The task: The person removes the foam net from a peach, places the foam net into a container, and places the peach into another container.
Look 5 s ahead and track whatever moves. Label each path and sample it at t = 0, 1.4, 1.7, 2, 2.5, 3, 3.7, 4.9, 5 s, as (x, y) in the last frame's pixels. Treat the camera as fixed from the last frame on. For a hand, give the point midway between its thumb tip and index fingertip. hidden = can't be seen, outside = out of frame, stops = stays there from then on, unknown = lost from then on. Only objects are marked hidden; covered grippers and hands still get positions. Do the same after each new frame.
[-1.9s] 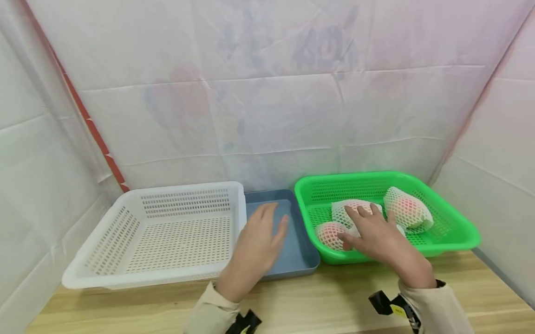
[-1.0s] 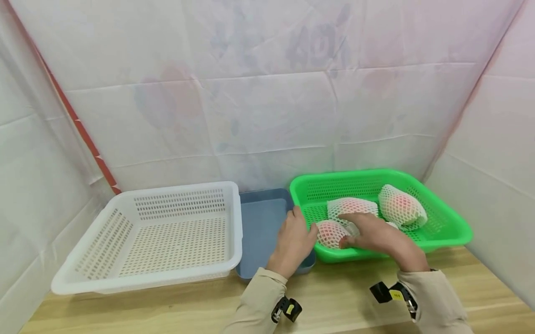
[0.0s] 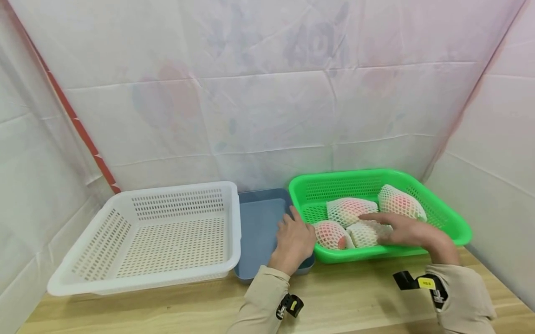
yellow-pink peach: (366, 235) (365, 231) (369, 227) (371, 224) (356, 225) (303, 270) (273, 294) (276, 318) (276, 319)
white foam net: (367, 235) (364, 231) (368, 228) (372, 225) (357, 226) (300, 274) (269, 295) (272, 321) (272, 322)
left hand: (308, 215) (313, 230) (314, 229) (313, 226) (292, 232) (265, 265) (255, 300) (245, 323) (245, 322)
right hand: (378, 232) (373, 233) (375, 227) (377, 222) (357, 223) (302, 266) (274, 294) stops

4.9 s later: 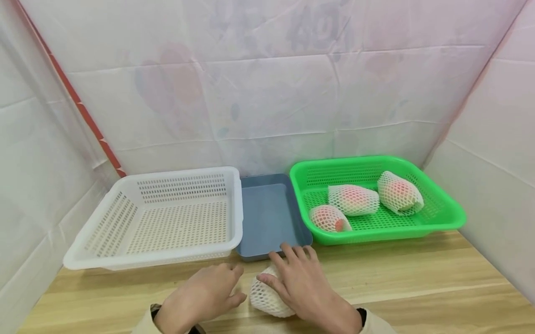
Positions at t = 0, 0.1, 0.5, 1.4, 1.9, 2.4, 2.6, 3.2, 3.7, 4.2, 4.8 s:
left hand: (247, 295) (247, 295) (250, 281) (249, 287) stops
right hand: (274, 272) (275, 269) (287, 251) (293, 250) (292, 254) (293, 255) (293, 256) (293, 258) (290, 273) (289, 294) (287, 296)

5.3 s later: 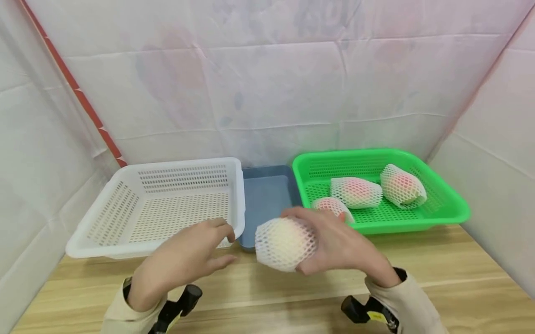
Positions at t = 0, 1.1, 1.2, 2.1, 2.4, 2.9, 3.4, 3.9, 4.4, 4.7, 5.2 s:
yellow-pink peach: (288, 244) (285, 201) (283, 202) (273, 193) (269, 190) (266, 187) (264, 187) stops
white foam net: (287, 244) (286, 202) (284, 202) (276, 195) (273, 193) (268, 191) stops
left hand: (244, 256) (269, 199) (267, 198) (256, 191) (258, 192) (259, 190) (264, 191) (265, 193) (266, 193) stops
right hand: (299, 245) (294, 201) (292, 202) (288, 192) stops

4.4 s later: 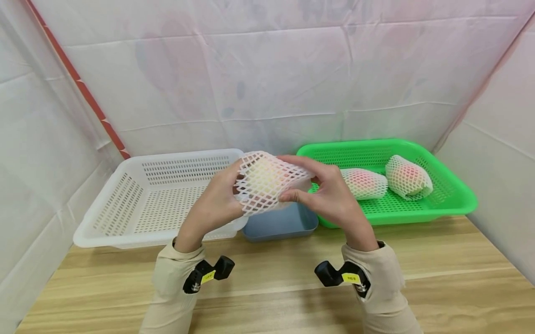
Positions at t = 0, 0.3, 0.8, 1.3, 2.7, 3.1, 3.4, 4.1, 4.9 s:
white foam net: (271, 181) (271, 181) (271, 181) (268, 181) (270, 182) (271, 182) (271, 182) (279, 181) (284, 181)
right hand: (288, 180) (288, 180) (288, 181) (287, 181) (288, 179) (288, 180) (289, 180) (298, 175) (302, 175)

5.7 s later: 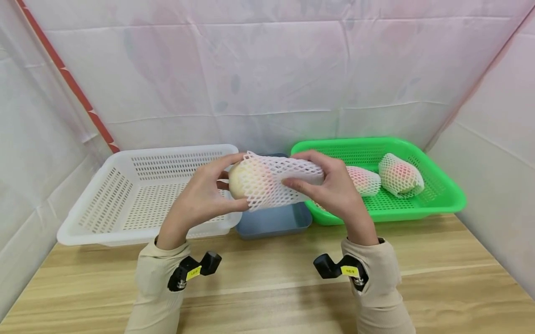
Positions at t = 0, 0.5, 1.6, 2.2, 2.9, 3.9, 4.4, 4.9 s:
yellow-pink peach: (251, 181) (247, 180) (219, 172) (217, 173) (215, 175) (209, 177) (209, 181) (207, 191)
white foam net: (280, 180) (282, 180) (278, 180) (267, 197) hidden (268, 218) stops
left hand: (255, 179) (253, 180) (227, 171) (225, 172) (224, 174) (219, 177) (216, 180) (216, 191)
right hand: (296, 173) (299, 171) (297, 172) (285, 195) unknown

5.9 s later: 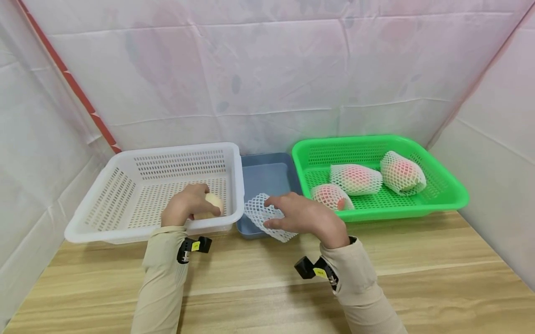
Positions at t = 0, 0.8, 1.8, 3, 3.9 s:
yellow-pink peach: (210, 205) (198, 212) stops
pink peach in foam net: (356, 179) (356, 179) (356, 179) (355, 186) (354, 190)
left hand: (220, 208) (223, 187) (317, 187) (314, 190) (313, 191)
right hand: (273, 218) (283, 213) (375, 193) (365, 187) (365, 192)

